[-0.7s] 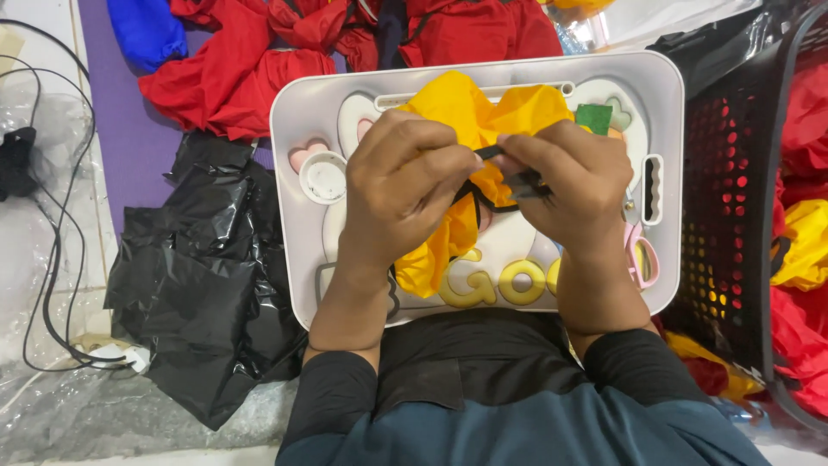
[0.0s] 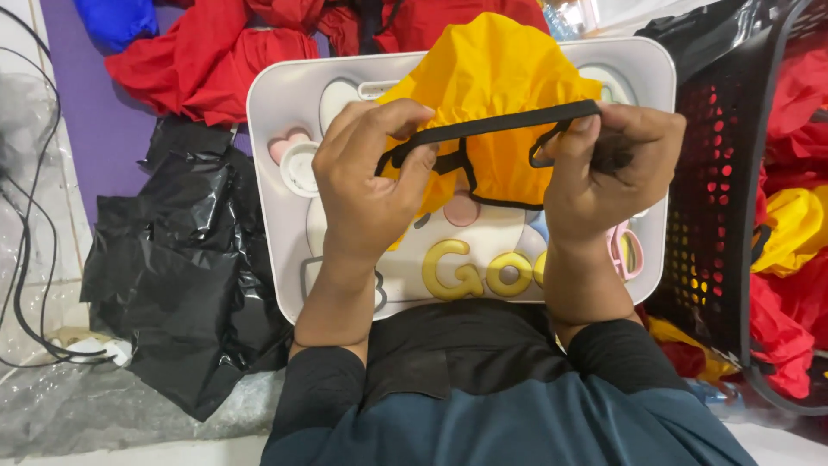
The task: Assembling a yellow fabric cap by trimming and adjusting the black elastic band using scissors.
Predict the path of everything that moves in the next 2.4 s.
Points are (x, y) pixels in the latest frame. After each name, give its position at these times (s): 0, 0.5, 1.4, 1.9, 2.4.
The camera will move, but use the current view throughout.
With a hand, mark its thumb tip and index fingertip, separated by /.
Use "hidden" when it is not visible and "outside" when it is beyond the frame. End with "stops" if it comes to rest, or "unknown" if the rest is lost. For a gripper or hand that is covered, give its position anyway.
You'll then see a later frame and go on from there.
yellow fabric cap with black elastic band: (485, 110) (462, 119) (475, 124) (470, 123) (461, 131)
small black thread snips: (611, 153) (590, 136) (567, 168) (539, 154) (525, 165)
left hand: (430, 151)/(423, 115) (431, 162)/(410, 125) (472, 159)/(455, 131) (470, 175)/(459, 154) (449, 164)/(421, 154)
right hand: (591, 114)/(611, 116) (558, 97)/(571, 97) (532, 121)/(552, 121) (506, 138)/(513, 120) (475, 160)/(477, 147)

